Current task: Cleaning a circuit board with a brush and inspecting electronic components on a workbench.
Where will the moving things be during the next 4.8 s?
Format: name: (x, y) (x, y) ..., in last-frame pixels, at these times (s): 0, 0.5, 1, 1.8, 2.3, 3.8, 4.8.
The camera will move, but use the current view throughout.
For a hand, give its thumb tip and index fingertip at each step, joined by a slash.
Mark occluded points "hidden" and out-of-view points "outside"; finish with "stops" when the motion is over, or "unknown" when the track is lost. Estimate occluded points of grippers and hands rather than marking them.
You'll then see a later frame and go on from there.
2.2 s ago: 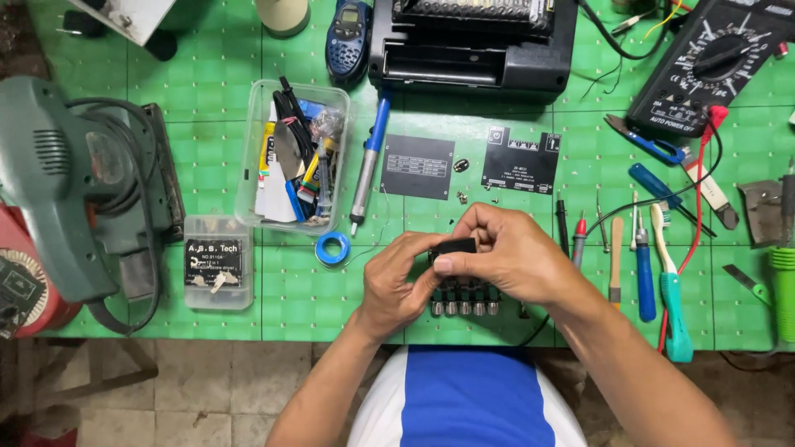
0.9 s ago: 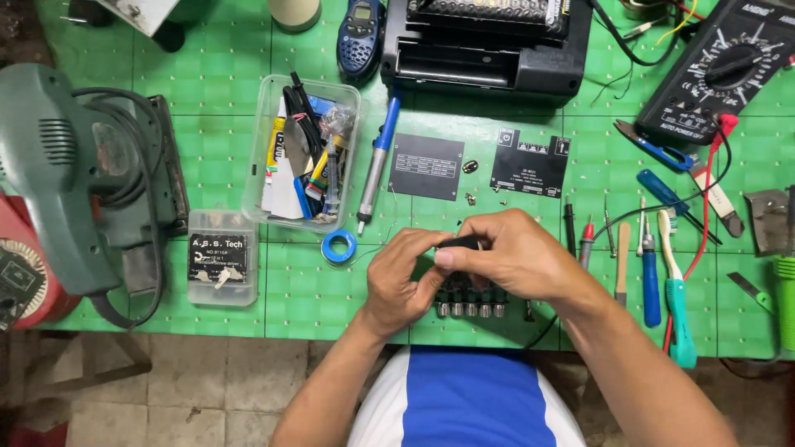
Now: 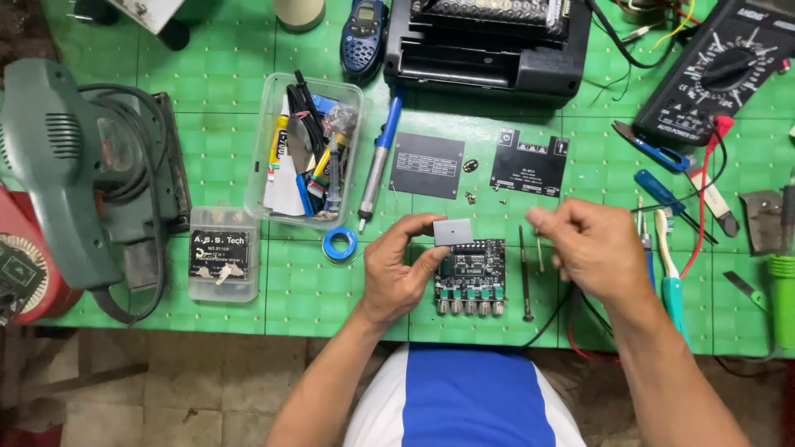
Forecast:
small black rectangular heatsink: (453, 231) (483, 226) (476, 224) (491, 221) (494, 224) (474, 226) (476, 227)
left hand: (444, 244)/(439, 219) (478, 239)/(475, 210) (471, 235)/(466, 208) (480, 237)/(482, 207) (484, 239)/(485, 207) (457, 217)/(457, 214) (442, 241)/(437, 234)
right hand: (534, 213)/(549, 241) (492, 218)/(498, 222) (500, 222)/(475, 232) (487, 227)/(484, 222) (504, 212)/(491, 217) (480, 221)/(482, 212) (616, 296)/(623, 291)

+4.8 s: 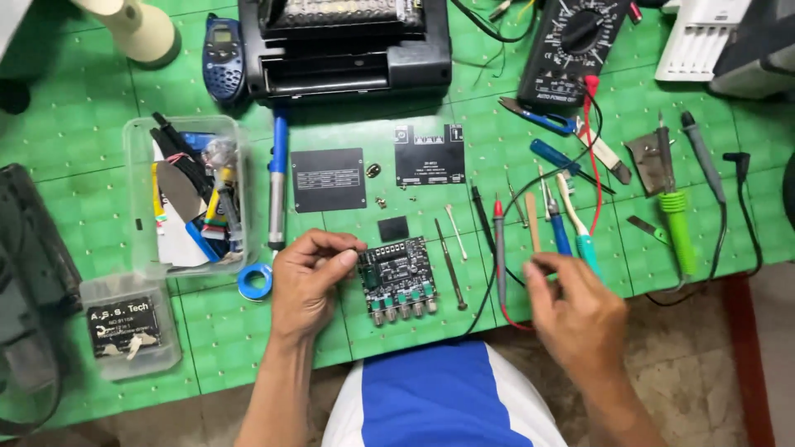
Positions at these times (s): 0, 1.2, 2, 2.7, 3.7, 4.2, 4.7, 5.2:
teal and white toothbrush: (583, 236) (447, 271) (449, 246) (435, 258) (448, 264) (444, 261) (540, 259) (619, 275)
left hand: (354, 254)/(348, 248) (373, 238)/(374, 230) (365, 228)/(365, 225) (365, 224)/(367, 213) (358, 222)/(362, 213) (355, 225)/(361, 215) (355, 233)/(355, 229) (361, 228)/(359, 225)
right hand: (529, 268)/(534, 261) (456, 277)/(438, 259) (452, 252)/(442, 229) (440, 264)/(429, 241) (452, 272)/(441, 249) (450, 267)/(436, 245) (545, 262)/(545, 240) (622, 280)/(625, 259)

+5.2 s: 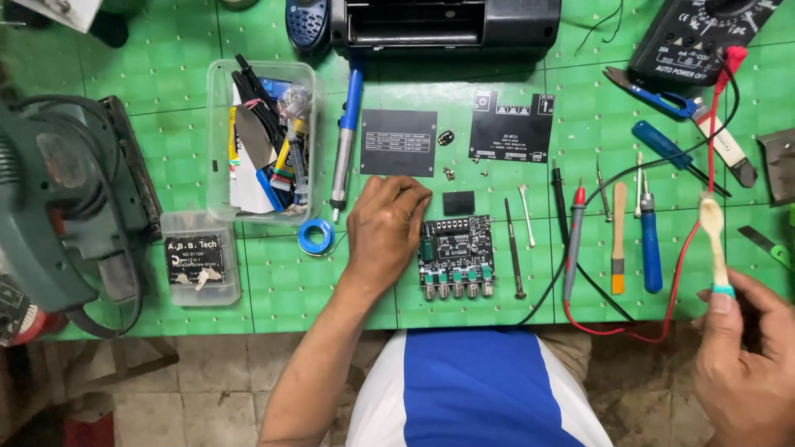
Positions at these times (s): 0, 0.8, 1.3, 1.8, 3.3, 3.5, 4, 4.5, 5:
teal and white toothbrush: (723, 291) (711, 293) (681, 259) (727, 278) (508, 257) (508, 257) (495, 245) (512, 256) (513, 246)
left hand: (429, 196)/(427, 192) (373, 279)/(376, 267) (379, 279)/(382, 266) (461, 317)/(402, 234) (461, 300)/(395, 217) stops
right hand: (725, 297)/(733, 274) (711, 306)/(730, 285) (682, 267)/(699, 251) (723, 291)/(718, 262) (548, 266)/(507, 245) (547, 267)/(510, 245) (530, 258)/(493, 243) (544, 263)/(510, 244) (547, 263)/(510, 244)

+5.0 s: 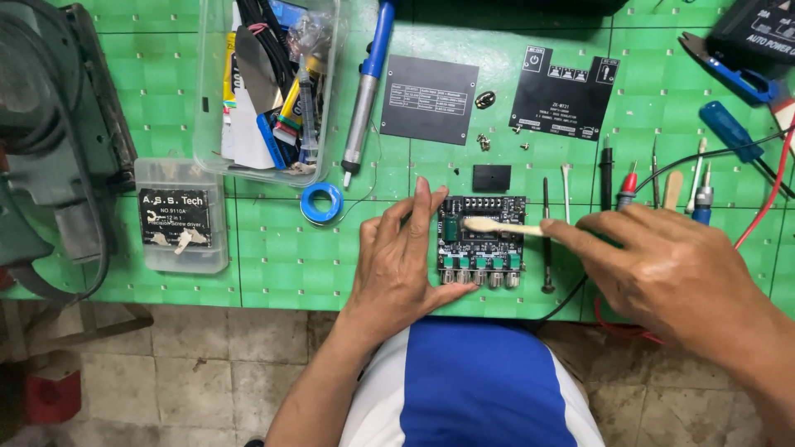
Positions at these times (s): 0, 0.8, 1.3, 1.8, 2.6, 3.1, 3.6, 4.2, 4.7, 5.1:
teal and white toothbrush: (555, 233) (716, 274) (753, 302) (727, 263) (732, 258) stops
right hand: (587, 255)/(549, 231) (714, 289)/(730, 256) (751, 328)/(778, 309) (738, 285)/(745, 272) (558, 224)/(539, 210) (559, 223)/(535, 209) (560, 221)/(534, 209) (559, 222)/(535, 209) (560, 224)/(534, 211) (547, 228)/(539, 207)

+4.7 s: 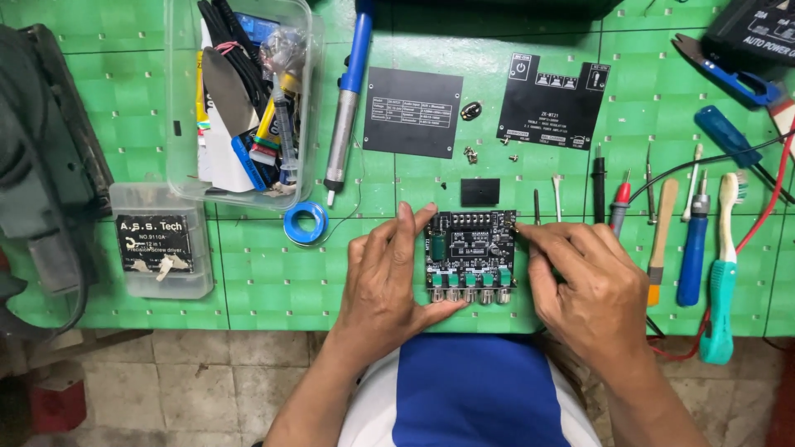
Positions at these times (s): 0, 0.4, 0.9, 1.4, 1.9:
amplifier circuit board with knobs: (471, 255) (471, 255) (472, 258) (477, 267) (477, 278)
left hand: (473, 301)/(408, 213) (474, 303)/(406, 213) (470, 294)/(406, 239) (464, 319)/(392, 238) (437, 276)/(433, 249)
right hand: (546, 241)/(519, 228) (532, 246)/(523, 225) (511, 264)/(533, 207) (514, 268)/(521, 269) (512, 268)/(514, 274)

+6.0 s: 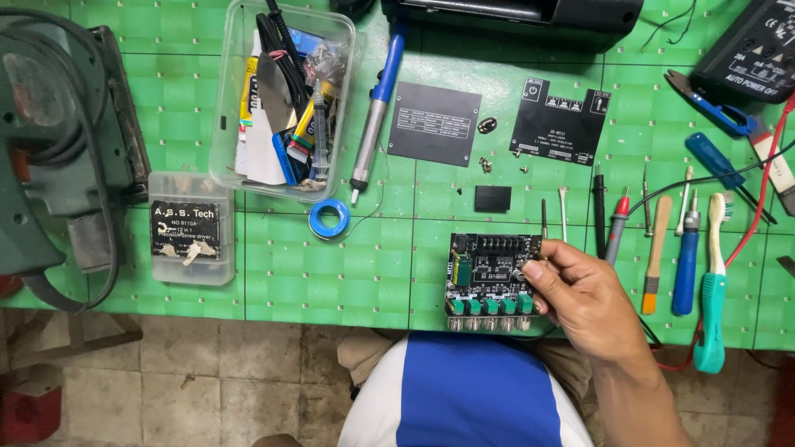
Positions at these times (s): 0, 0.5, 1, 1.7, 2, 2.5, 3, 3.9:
amplifier circuit board with knobs: (493, 281) (497, 276) (485, 279) (480, 275) stops

